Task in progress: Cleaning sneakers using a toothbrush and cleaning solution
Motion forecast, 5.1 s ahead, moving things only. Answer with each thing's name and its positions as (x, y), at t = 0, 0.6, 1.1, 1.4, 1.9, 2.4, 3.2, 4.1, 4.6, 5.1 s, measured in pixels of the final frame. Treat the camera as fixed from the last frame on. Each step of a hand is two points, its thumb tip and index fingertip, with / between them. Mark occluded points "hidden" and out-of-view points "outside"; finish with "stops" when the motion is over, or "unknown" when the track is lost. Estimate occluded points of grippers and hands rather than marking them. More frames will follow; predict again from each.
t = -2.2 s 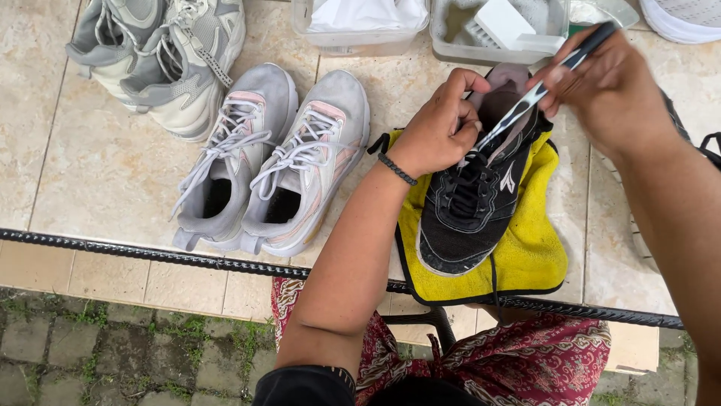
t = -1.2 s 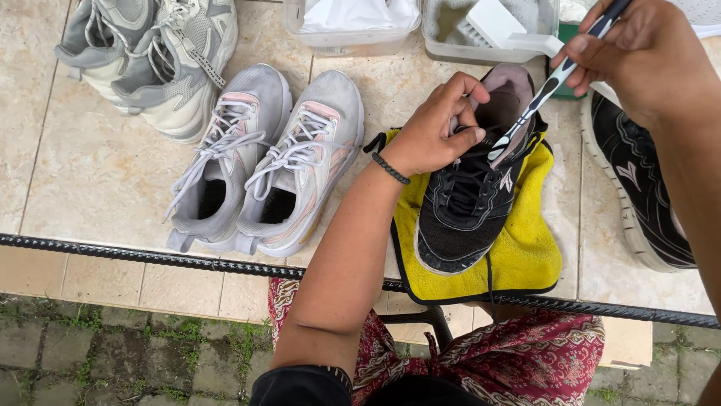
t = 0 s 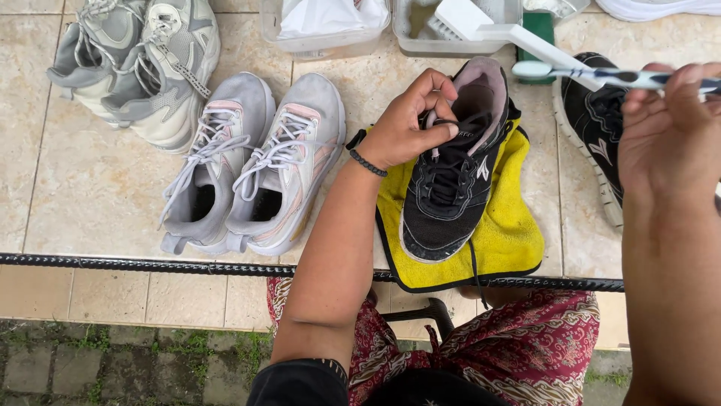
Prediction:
white and navy toothbrush: (620, 78) (570, 141) (549, 169) (530, 199) (540, 177) (530, 182) (525, 189) (514, 195) (523, 192) (507, 197)
black sneaker with pink lining: (456, 167) (454, 170) (455, 173) (446, 184) (447, 185) (448, 182) (462, 176) stops
left hand: (455, 131)/(451, 102) (443, 130)/(465, 122) (474, 157)/(465, 141) (477, 170)/(463, 154) (481, 178)/(466, 158) (472, 172)/(459, 160) (469, 172)/(458, 175) stops
right hand: (689, 67)/(695, 69) (608, 155)/(614, 154) (557, 194)/(545, 185) (537, 221)/(531, 191) (554, 209)/(545, 172) (553, 218)/(537, 181) (540, 224)/(528, 190) (526, 225)/(518, 197) (531, 212)/(529, 185) (518, 219)/(513, 194)

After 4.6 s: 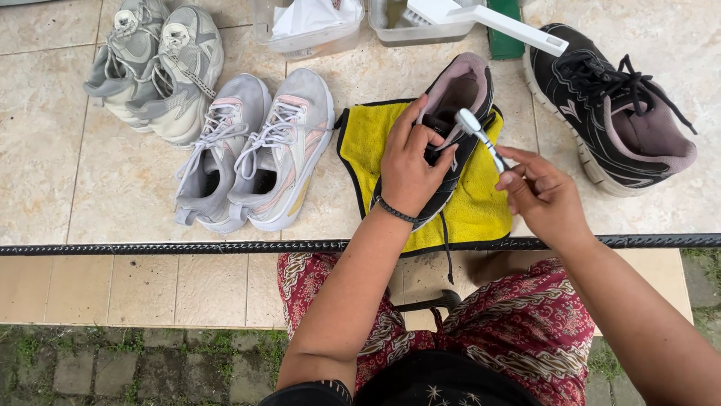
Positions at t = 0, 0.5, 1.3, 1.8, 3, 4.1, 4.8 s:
white and navy toothbrush: (496, 157) (481, 163) (473, 159) (475, 167) (494, 144) (486, 157) (498, 145)
right hand: (505, 175)/(501, 149) (494, 183)/(487, 160) (488, 184)/(482, 159) (488, 190)/(483, 166) (506, 170)/(503, 146) (495, 183)/(488, 157) (507, 170)/(502, 147)

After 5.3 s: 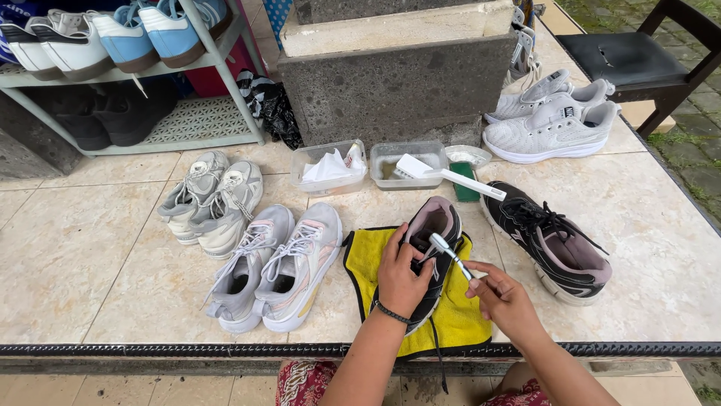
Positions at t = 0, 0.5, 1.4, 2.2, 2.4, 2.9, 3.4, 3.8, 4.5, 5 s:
white and navy toothbrush: (462, 265) (450, 272) (446, 235) (447, 232) (432, 247) (425, 257) (440, 233) (445, 224) (440, 240) (455, 224)
left hand: (431, 259)/(418, 260) (428, 260)/(418, 259) (401, 251)/(398, 248) (399, 251)/(394, 249) (396, 251)/(392, 249) (397, 253)/(388, 253) (395, 253)/(389, 253) (406, 246)/(391, 240) (403, 244)/(399, 246) (403, 244)/(400, 247)
right hand: (472, 282)/(463, 266) (462, 291)/(451, 273) (469, 248)/(450, 232) (467, 245)/(449, 228) (457, 260)/(436, 243) (448, 270)/(428, 253) (461, 247)/(444, 231) (468, 241)/(454, 223) (472, 230)/(462, 219) (465, 238)/(456, 225)

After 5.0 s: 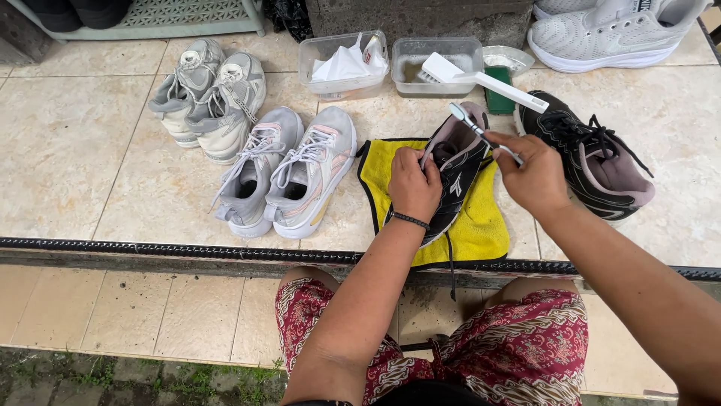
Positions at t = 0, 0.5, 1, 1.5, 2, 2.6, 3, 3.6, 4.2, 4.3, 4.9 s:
white and navy toothbrush: (487, 136) (493, 130) (524, 108) (495, 128) (500, 132) (510, 173) (512, 171) (513, 172) (524, 181) (512, 194) (474, 216)
black sneaker with pink lining: (448, 173) (448, 173) (449, 172) (447, 173) (448, 175) (451, 172) (425, 172) (424, 165) (424, 167) (418, 167) (414, 166)
left hand: (425, 156)/(421, 159) (424, 156)/(421, 158) (424, 156)/(420, 158) (422, 157)/(420, 159) (425, 155)/(422, 156) (461, 166)/(435, 136) (442, 182)/(461, 154) (481, 201)/(485, 180) (469, 216)/(475, 192) (460, 214)/(462, 191) (448, 191)/(454, 193)
right hand: (495, 152)/(488, 137) (506, 148)/(501, 132) (531, 131)/(528, 110) (512, 143)/(506, 129) (514, 150)/(510, 135) (509, 175)/(506, 172) (514, 176)/(511, 175) (513, 176)/(512, 174) (524, 197)/(521, 188) (518, 207)/(513, 197) (481, 234)/(479, 208)

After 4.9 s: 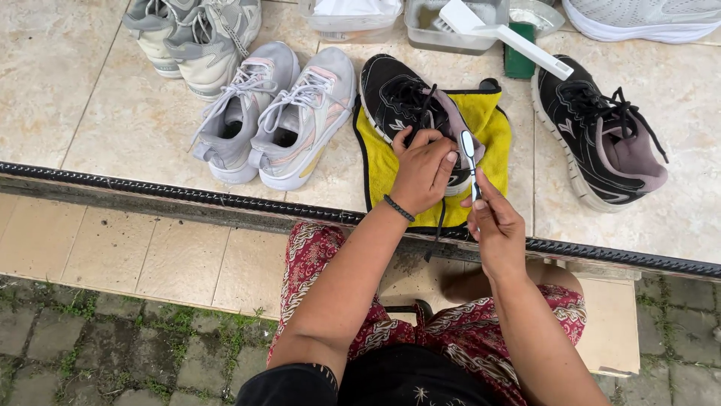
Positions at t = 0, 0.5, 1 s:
white and navy toothbrush: (474, 184) (474, 187) (483, 204)
right hand: (478, 203)/(480, 176) (478, 211)/(479, 182) (488, 226)/(488, 196)

